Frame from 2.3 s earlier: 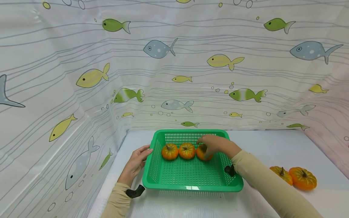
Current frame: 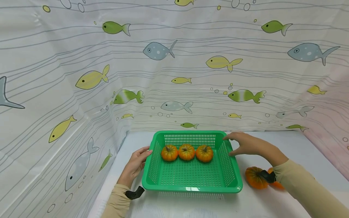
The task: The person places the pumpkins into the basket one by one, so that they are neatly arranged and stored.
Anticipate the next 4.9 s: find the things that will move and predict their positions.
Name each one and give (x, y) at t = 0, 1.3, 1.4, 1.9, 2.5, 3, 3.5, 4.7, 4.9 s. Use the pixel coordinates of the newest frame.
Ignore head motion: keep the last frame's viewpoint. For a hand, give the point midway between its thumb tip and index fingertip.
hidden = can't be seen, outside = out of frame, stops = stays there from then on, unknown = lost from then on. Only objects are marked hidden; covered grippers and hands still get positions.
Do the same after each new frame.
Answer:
small orange pumpkin: (256, 178) (256, 178) (256, 178) (256, 178) (257, 179) (256, 178) (255, 172) (243, 154) (242, 153)
right hand: (223, 148) (246, 169) (246, 170) (246, 173) (248, 179) (249, 180) (247, 174) (236, 156) (234, 154)

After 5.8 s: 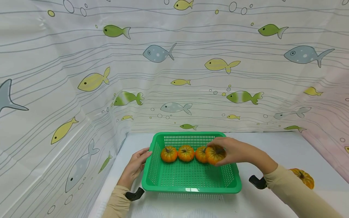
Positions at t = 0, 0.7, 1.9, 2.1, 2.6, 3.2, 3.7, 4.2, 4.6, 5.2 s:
small orange pumpkin: (215, 154) (198, 160) (175, 171) (174, 172) (171, 174) stops
right hand: (208, 157) (190, 163) (170, 173) (169, 174) (166, 176) (165, 175) (166, 173) (173, 167) (181, 162) (197, 158)

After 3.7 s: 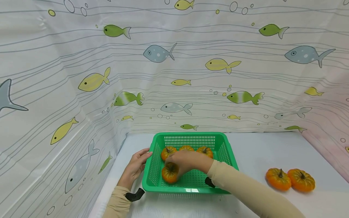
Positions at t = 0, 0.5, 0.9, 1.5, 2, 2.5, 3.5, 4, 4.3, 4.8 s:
right hand: (167, 174) (173, 168) (181, 162) (197, 158) (213, 159) (225, 158) (255, 169) (268, 172) (270, 174) (271, 176)

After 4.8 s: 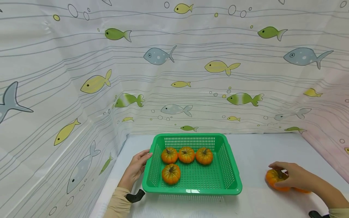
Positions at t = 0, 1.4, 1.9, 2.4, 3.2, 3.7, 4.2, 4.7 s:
small orange pumpkin: (278, 180) (273, 175) (268, 173) (265, 172) (258, 165) (252, 162) (246, 159) (238, 156)
right hand: (270, 177) (264, 175) (260, 172) (257, 171) (250, 165) (245, 162) (239, 160) (230, 157)

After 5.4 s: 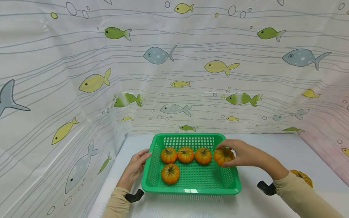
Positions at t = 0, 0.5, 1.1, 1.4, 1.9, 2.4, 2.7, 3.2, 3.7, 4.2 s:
small orange pumpkin: (224, 156) (215, 160) (204, 162) (200, 163) (193, 168) (191, 171) stops
right hand: (217, 159) (208, 164) (197, 166) (193, 166) (188, 171) (185, 174) (185, 175) (185, 175) (186, 173) (187, 167)

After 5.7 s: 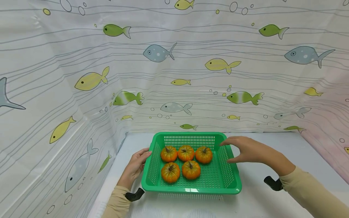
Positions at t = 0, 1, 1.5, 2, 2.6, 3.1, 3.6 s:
right hand: (222, 155) (252, 163) (268, 167) (283, 169) (291, 175) (294, 176) (289, 175)

